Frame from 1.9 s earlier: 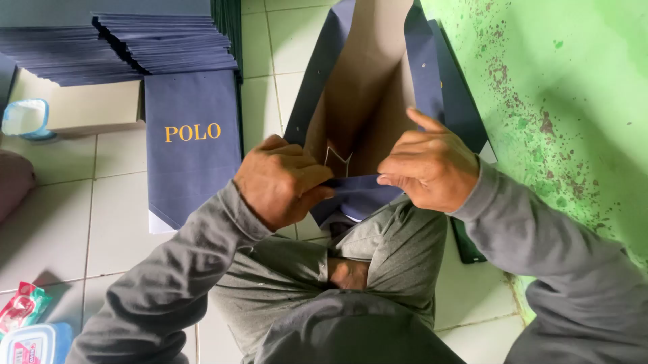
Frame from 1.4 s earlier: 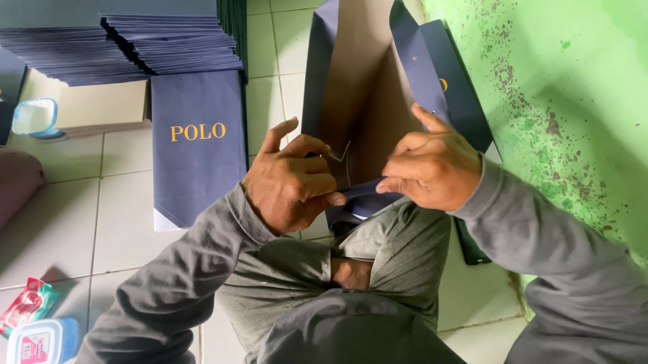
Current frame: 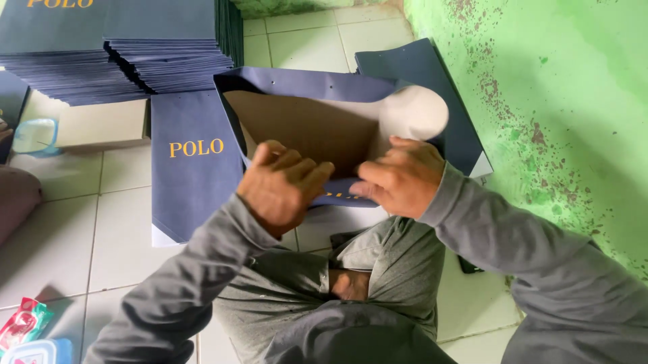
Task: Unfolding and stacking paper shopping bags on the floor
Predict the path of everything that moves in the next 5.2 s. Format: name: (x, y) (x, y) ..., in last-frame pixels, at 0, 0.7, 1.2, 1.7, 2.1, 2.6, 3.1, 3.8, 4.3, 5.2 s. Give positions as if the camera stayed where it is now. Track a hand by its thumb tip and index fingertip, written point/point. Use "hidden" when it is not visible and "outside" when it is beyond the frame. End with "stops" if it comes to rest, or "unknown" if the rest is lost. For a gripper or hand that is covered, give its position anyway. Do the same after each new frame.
navy POLO paper bag: (324, 136) (310, 136) (311, 138) (290, 132) (293, 134) (302, 130) (301, 128) (301, 134) (301, 134) (314, 142)
left hand: (328, 187)/(325, 172) (289, 224)/(318, 194) (283, 194)/(274, 188) (259, 166)/(263, 156) (303, 193)/(296, 187) (327, 198)/(315, 191) (339, 195)/(325, 203) (292, 203)/(281, 196) (322, 174)/(314, 162) (261, 186)/(238, 158)
right hand: (355, 184)/(365, 175) (372, 110)/(368, 95) (428, 114)/(421, 107) (381, 163)/(377, 138) (374, 170)/(381, 169) (356, 190)/(360, 178) (354, 182)/(374, 196) (393, 157)/(394, 151) (363, 177)/(379, 173) (391, 165)/(409, 138)

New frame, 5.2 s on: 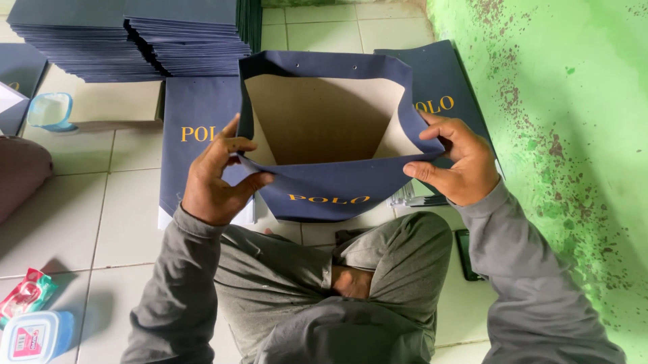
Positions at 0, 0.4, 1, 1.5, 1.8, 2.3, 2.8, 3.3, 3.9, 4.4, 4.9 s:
navy POLO paper bag: (329, 136) (329, 158) (340, 179) (333, 186) (330, 187) (324, 165) (322, 134) (308, 156) (318, 152) (339, 130) (310, 157)
left hand: (273, 177)/(252, 147) (284, 203)/(271, 169) (285, 192)/(270, 174) (278, 168)/(267, 157) (305, 161)/(297, 149) (276, 138)/(268, 128) (282, 166)/(272, 164) (285, 214)/(268, 193) (295, 220)/(282, 211) (334, 183)/(332, 181) (291, 212)/(273, 189)
right hand: (405, 166)/(427, 139) (405, 182)/(402, 143) (404, 179)/(410, 166) (389, 150)/(390, 129) (368, 150)/(368, 145) (389, 116)/(393, 113) (362, 131)/(366, 111) (348, 202)/(352, 179) (357, 191)/(360, 179) (374, 167)/(374, 150) (325, 224)/(324, 205)

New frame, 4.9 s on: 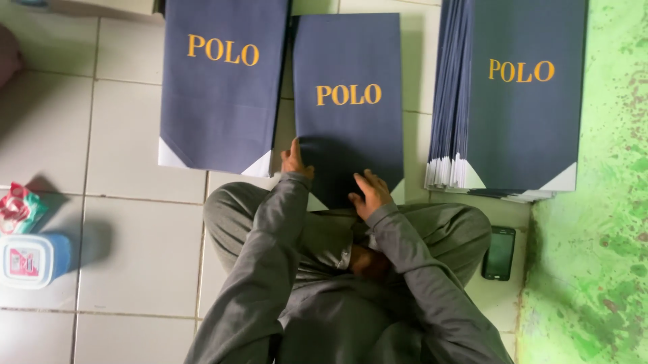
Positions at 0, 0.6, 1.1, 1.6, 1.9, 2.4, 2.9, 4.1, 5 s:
navy POLO paper bag: (349, 109) (357, 101) (361, 93) (357, 102) (360, 112) (350, 117) (366, 116) (363, 118) (340, 129)
left hand: (313, 169)/(296, 138) (338, 179)/(341, 148) (341, 180)/(343, 145) (348, 103)/(351, 78) (361, 47)/(351, 22) (352, 48)/(352, 23) (358, 43)/(332, 15) (323, 178)/(305, 174) (288, 174)/(282, 158)
right hand: (351, 195)/(355, 173) (353, 187)/(365, 167) (347, 131)/(351, 107) (356, 97)/(367, 73) (357, 99)/(369, 78) (349, 37)/(355, 20) (391, 55)/(414, 36) (387, 181)/(409, 167) (373, 180)/(375, 175)

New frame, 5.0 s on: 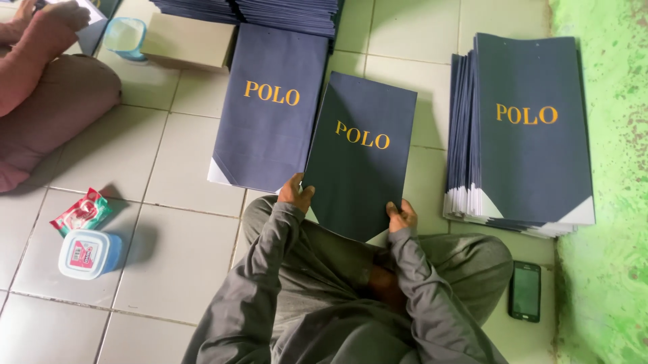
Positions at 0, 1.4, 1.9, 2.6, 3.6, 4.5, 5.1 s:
navy POLO paper bag: (359, 154) (268, 107) (265, 99) stops
navy POLO paper bag: (530, 129) (530, 129) (530, 129) (514, 121) (482, 137) (377, 183) (424, 101)
left hand: (312, 189)/(307, 175) (215, 191)/(198, 185) (307, 159)/(304, 151) (471, 201)/(460, 189) (424, 184)/(419, 177) (350, 181)/(347, 177) (355, 125)/(347, 104)
right hand: (389, 199)/(391, 196) (305, 178)/(312, 164) (389, 214)/(391, 203) (564, 204)/(582, 197) (513, 179)/(519, 181) (422, 207)/(423, 203) (465, 155)/(476, 148)

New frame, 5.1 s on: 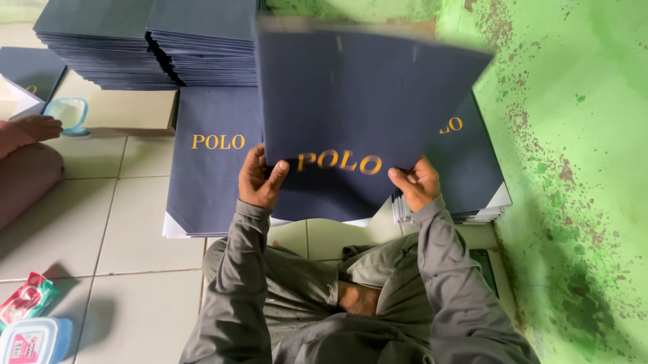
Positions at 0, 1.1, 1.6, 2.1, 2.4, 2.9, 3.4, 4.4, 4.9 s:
navy POLO paper bag: (349, 131) (344, 176) (355, 155) (366, 155) (371, 182) (368, 178) (359, 163) (352, 173) (354, 174)
left hand: (289, 160)/(278, 144) (294, 153)/(213, 107) (330, 192)/(340, 194) (328, 238)/(334, 241) (360, 222)/(358, 217) (374, 213)/(360, 218) (327, 189)/(274, 190) (314, 209)/(271, 216) (281, 229)/(251, 203)
right hand: (389, 170)/(397, 162) (353, 124)/(358, 138) (390, 88)/(384, 84) (400, 83)/(407, 69) (331, 139)/(351, 138) (371, 177)/(365, 173) (455, 172)/(433, 166) (430, 228)/(462, 222) (449, 193)/(474, 198)

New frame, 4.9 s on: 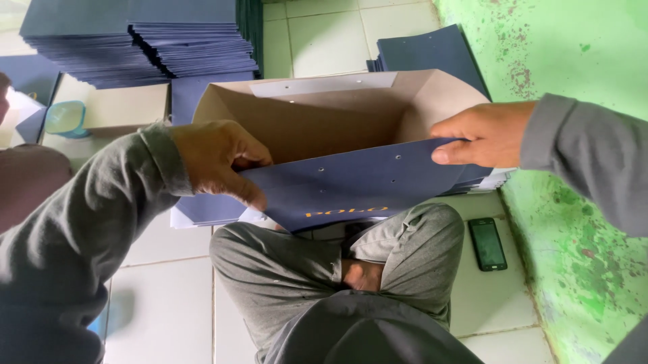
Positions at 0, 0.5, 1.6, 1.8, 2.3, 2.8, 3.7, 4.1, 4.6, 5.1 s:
navy POLO paper bag: (339, 147) (342, 152) (346, 143) (342, 141) (355, 141) (360, 140) (367, 141) (369, 137) (371, 131) (364, 120)
left hand: (265, 206)/(232, 182) (266, 184)/(266, 191) (308, 201)/(307, 147) (309, 196)/(305, 144) (305, 188)/(305, 141) (310, 188)/(309, 145) (312, 184)/(311, 146) (319, 192)/(308, 152) (332, 180)/(338, 181) (342, 174)/(345, 185)
right hand: (436, 156)/(462, 160) (442, 162)/(457, 173) (443, 152)/(419, 149) (447, 154)/(420, 134) (459, 153)/(438, 141) (474, 150)/(448, 144) (488, 159)/(444, 161) (421, 203)/(420, 139) (406, 191)/(408, 180) (384, 186)/(394, 184)

